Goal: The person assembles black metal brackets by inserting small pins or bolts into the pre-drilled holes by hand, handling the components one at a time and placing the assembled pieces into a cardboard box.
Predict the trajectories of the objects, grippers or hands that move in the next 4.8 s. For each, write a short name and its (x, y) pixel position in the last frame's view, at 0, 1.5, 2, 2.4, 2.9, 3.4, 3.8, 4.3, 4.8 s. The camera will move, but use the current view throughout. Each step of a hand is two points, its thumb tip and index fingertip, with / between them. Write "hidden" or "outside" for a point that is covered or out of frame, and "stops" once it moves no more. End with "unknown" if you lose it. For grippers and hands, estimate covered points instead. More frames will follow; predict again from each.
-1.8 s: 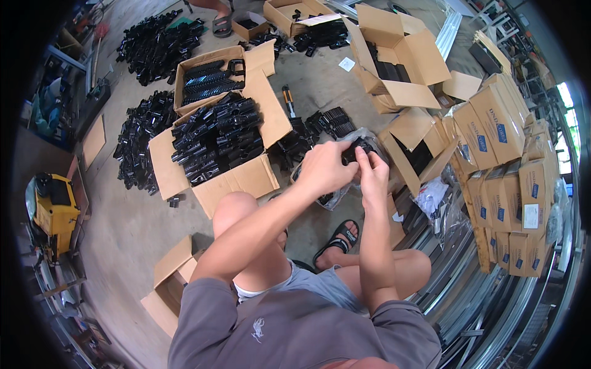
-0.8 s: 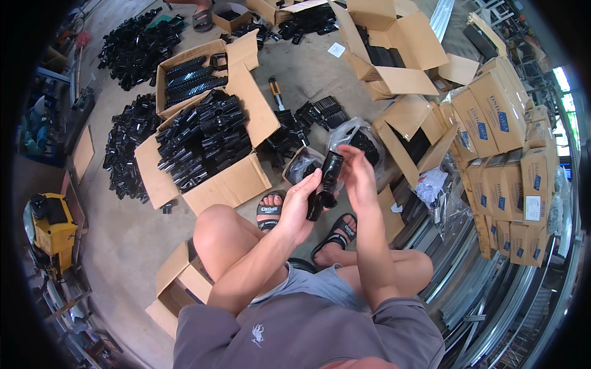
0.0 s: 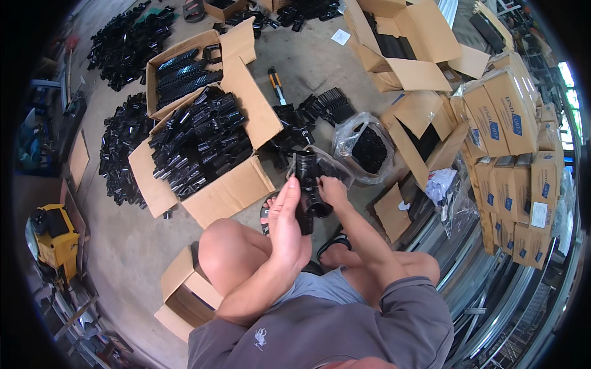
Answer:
black metal T-joint bracket: (307, 189) (346, 203) (358, 206) (360, 211) stops
left hand: (287, 180)/(307, 175) (333, 196)/(342, 187) (343, 201)/(352, 192) (347, 203)/(359, 206) (348, 203)/(357, 203) (360, 212)/(357, 197) stops
right hand: (319, 183)/(323, 183) (384, 204)/(382, 194) (373, 214)/(375, 207) (368, 215)/(371, 210) stops

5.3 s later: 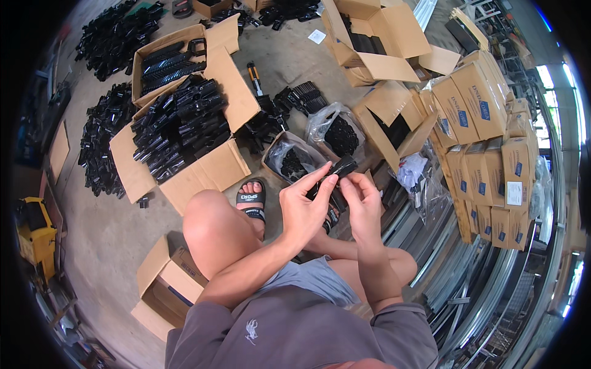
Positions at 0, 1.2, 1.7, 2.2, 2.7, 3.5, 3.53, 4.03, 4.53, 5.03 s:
black metal T-joint bracket: (336, 176) (344, 196) (356, 196) (373, 177) (361, 180) (310, 115) (306, 114) (302, 106) (311, 106) (332, 124)
left hand: (333, 179)/(329, 164) (347, 215)/(341, 191) (342, 201)/(341, 168) (358, 171)/(357, 141) (352, 183)/(355, 148) (313, 108)/(305, 80) (309, 107)/(301, 80) (313, 110)/(309, 85) (305, 96)/(300, 70) (323, 114)/(321, 85)
right hand: (345, 181)/(343, 176) (390, 175)/(373, 181) (362, 204)/(369, 183) (372, 192)/(385, 176) (353, 197)/(372, 175) (350, 146)/(349, 145) (344, 147)/(345, 146) (336, 142)/(338, 139) (353, 126)/(355, 116) (346, 123)/(352, 121)

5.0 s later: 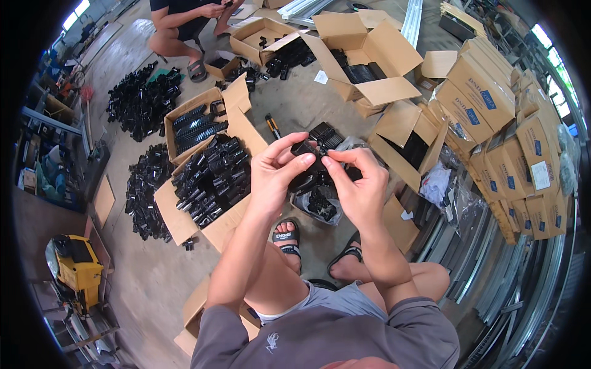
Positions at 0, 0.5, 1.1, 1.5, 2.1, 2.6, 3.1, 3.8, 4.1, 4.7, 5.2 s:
black metal T-joint bracket: (319, 162) (319, 169) (327, 173) (326, 193) (284, 161) (306, 165) (312, 173) (321, 173) stops
left hand: (310, 156)/(305, 132) (322, 159)/(318, 139) (321, 154)/(314, 145) (314, 186)/(325, 181) (276, 151)/(284, 146) (296, 156)/(303, 148) (303, 163)/(309, 155) (317, 179)/(314, 165) (319, 182)/(312, 165) stops
right hand: (329, 159)/(335, 156) (334, 161)/(335, 156) (333, 171)/(330, 165) (332, 188)/(328, 181) (328, 206)/(326, 205) (323, 213)/(327, 210) (324, 204)/(325, 200) (330, 183)/(331, 175) (330, 185)/(333, 177) (331, 181)/(334, 180) (332, 186)/(335, 181)

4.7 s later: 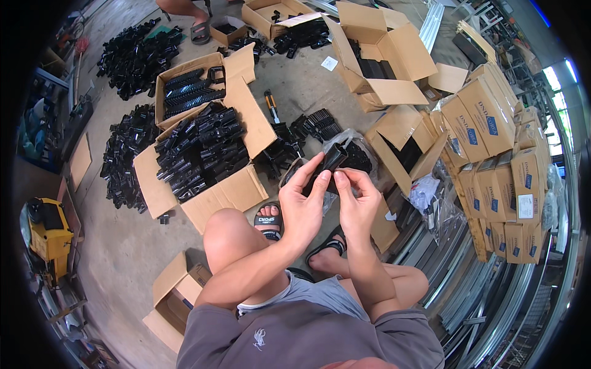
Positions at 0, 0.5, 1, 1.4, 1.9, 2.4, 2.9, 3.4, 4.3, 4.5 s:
black metal T-joint bracket: (331, 164) (333, 166) (335, 167) (335, 167) (334, 169) (327, 169) (332, 170) (328, 174) (338, 182) (341, 185)
left hand: (328, 173)/(322, 155) (330, 175)/(324, 157) (332, 177)/(327, 157) (332, 177)/(326, 158) (332, 179)/(327, 159) (333, 178)/(327, 159) (327, 181)/(322, 161) (328, 174)/(321, 159) (341, 187)/(340, 174) (342, 189)/(339, 173)
right hand: (339, 174)/(341, 173) (339, 179)/(343, 175) (341, 179)/(345, 173) (344, 175)/(345, 174) (342, 179)/(346, 174) (343, 179)/(346, 172) (340, 180)/(342, 174) (331, 187)/(333, 178) (353, 193)/(349, 190) (350, 196)/(348, 193)

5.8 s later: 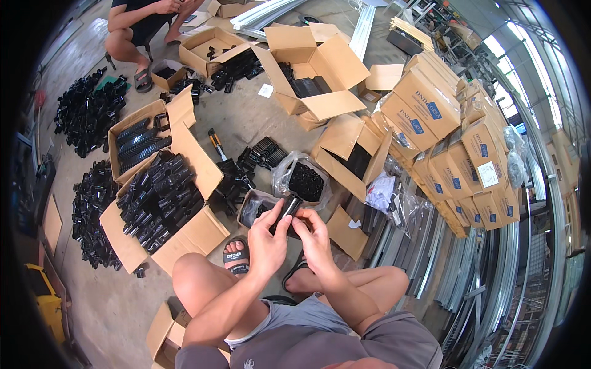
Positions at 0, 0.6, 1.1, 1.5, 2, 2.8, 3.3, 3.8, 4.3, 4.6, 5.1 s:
black metal T-joint bracket: (289, 211) (285, 213) (244, 194) (236, 184) (236, 184) (236, 184) (236, 184) (236, 184) (236, 184) (236, 184) hidden
black metal bracket half: hidden hidden hidden hidden hidden hidden hidden hidden (346, 170) (319, 208) (331, 154)
black metal bracket half: hidden hidden hidden hidden hidden hidden hidden hidden (349, 170) (324, 205) (342, 160)
left hand: (285, 218)/(280, 201) (290, 219)/(269, 197) (318, 239)/(314, 222) (321, 258)/(324, 240) (311, 262)/(312, 247) (320, 250)/(323, 231) (317, 246)/(325, 225) (317, 249)/(322, 226) (317, 236)/(313, 209) (320, 229)/(309, 203) (333, 178)/(319, 145)
right hand: (295, 219)/(295, 213) (295, 224)/(289, 223) (255, 187)/(251, 192) (291, 190)/(288, 197) (345, 148)/(344, 146) (317, 144)/(319, 129) (341, 147)/(347, 146) (345, 153)/(350, 150) (343, 177)/(348, 172) (319, 216)/(322, 194) (343, 170)/(341, 153)

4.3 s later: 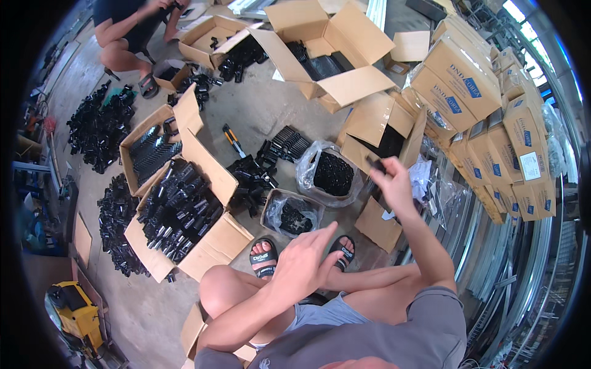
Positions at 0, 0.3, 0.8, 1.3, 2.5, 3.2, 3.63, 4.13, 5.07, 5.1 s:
black metal bracket half: (375, 164) (342, 221) (350, 167) (325, 169) (332, 190) (325, 193) (280, 170) (279, 182) (260, 183) (260, 184)
black metal bracket half: (378, 165) (347, 217) (364, 171) (359, 181) (355, 185) (350, 186) (300, 165) (285, 180) (272, 182) (273, 183)
left hand: (338, 255)/(333, 224) (343, 245)/(331, 214) (353, 199)/(334, 154) (332, 190)/(332, 169) (340, 215)/(341, 191) (343, 216)/(343, 194) (300, 195)/(289, 162) (289, 204)/(265, 171) (283, 199)/(266, 177) (283, 198)/(266, 176)
right hand: (371, 174)/(377, 167) (341, 230)/(346, 203) (366, 187)/(364, 161) (359, 162)/(351, 158) (374, 189)/(365, 171) (374, 200)/(361, 157) (340, 174)/(341, 174) (329, 176)/(332, 174) (338, 160)/(339, 152) (339, 159)/(341, 150)

